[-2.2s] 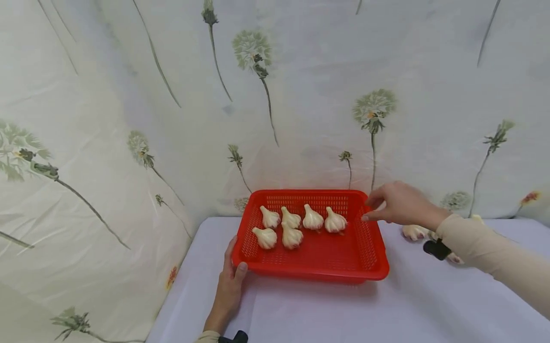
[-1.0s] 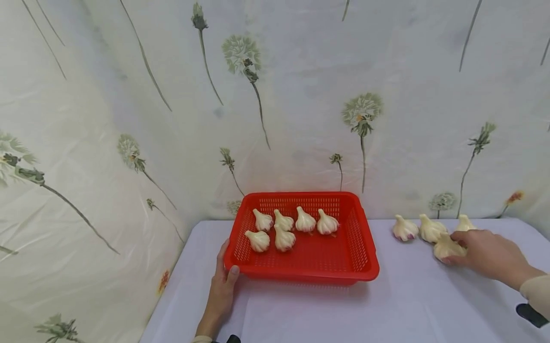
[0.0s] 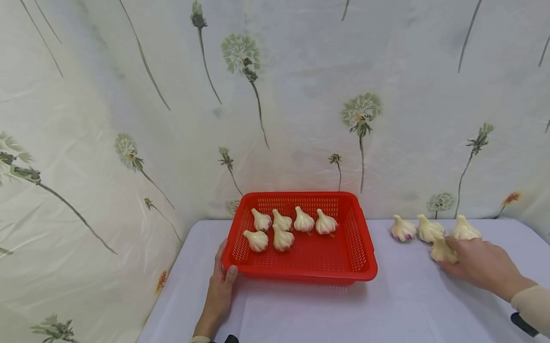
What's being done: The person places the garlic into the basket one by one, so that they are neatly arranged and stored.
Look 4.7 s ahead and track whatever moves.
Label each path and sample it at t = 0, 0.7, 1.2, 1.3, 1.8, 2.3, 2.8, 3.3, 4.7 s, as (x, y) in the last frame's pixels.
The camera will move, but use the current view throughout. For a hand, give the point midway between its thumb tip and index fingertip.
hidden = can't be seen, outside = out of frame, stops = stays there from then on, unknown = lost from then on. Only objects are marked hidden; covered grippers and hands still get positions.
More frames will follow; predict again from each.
cream garlic bulb: (443, 251) (435, 250) (436, 247) (437, 243) (428, 230) (392, 211) (352, 207) (328, 209) (308, 232)
right hand: (447, 253) (441, 252) (439, 249) (440, 245) (429, 231) (396, 210) (357, 207) (336, 213) (315, 228)

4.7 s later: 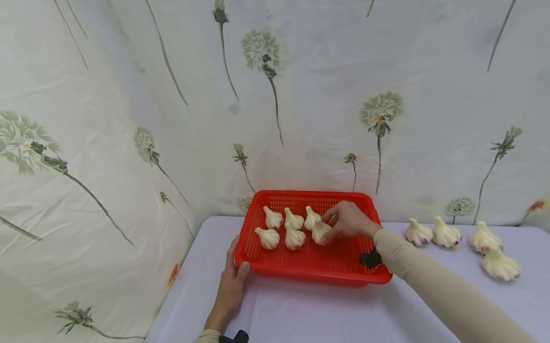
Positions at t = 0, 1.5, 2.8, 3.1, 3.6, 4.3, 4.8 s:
right hand: (328, 228) (333, 231) (334, 230) (341, 223) (388, 206) (492, 224) (510, 256)

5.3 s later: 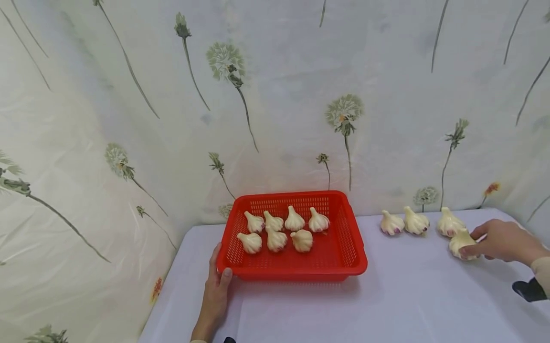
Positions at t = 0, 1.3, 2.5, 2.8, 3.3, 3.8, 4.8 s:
cream garlic bulb: (462, 245) (458, 245) (443, 221) (406, 212) (360, 203) (329, 209) (325, 229)
right hand: (471, 246) (463, 251) (450, 229) (414, 222) (366, 209) (338, 215) (335, 228)

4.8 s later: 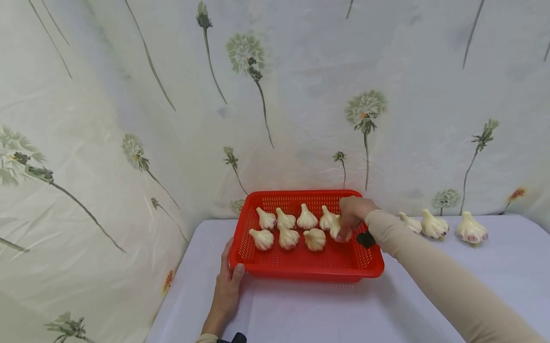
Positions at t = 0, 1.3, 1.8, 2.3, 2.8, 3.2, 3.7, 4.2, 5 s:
right hand: (350, 229) (349, 234) (348, 234) (345, 231) (371, 203) (398, 213) (408, 225) (411, 221) (411, 228)

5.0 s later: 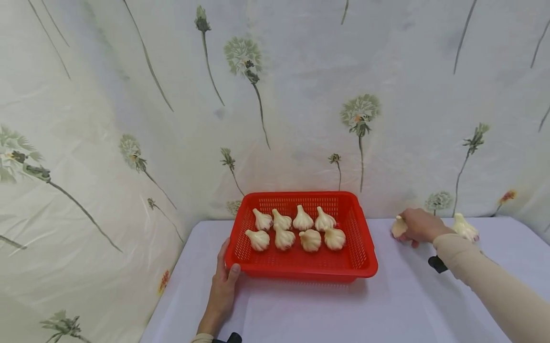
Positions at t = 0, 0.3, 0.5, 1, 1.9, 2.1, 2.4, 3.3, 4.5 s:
purple-tinged garlic bulb: (400, 229) (400, 228) (400, 230) (399, 231) (357, 196) (345, 196) (323, 198) (267, 238) (260, 257)
right hand: (405, 229) (405, 231) (405, 232) (406, 232) (361, 197) (349, 201) (329, 204) (279, 236) (272, 253)

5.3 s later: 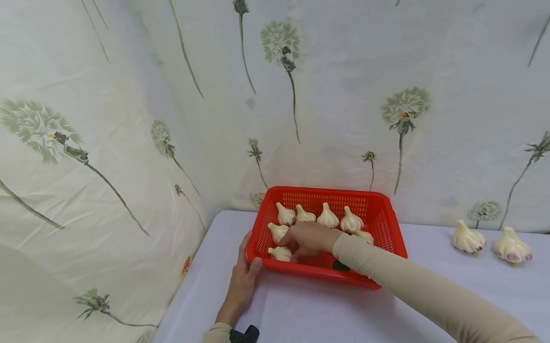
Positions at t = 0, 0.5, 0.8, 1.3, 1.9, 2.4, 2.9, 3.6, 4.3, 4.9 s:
cream garlic bulb: (468, 239) (468, 239) (468, 239) (468, 239) (468, 239) (468, 239) (471, 238) (470, 240) (470, 239) (455, 197)
right hand: (294, 252) (293, 250) (297, 248) (327, 232) (402, 198) (460, 224) (470, 235) (471, 242) (475, 245) (452, 206)

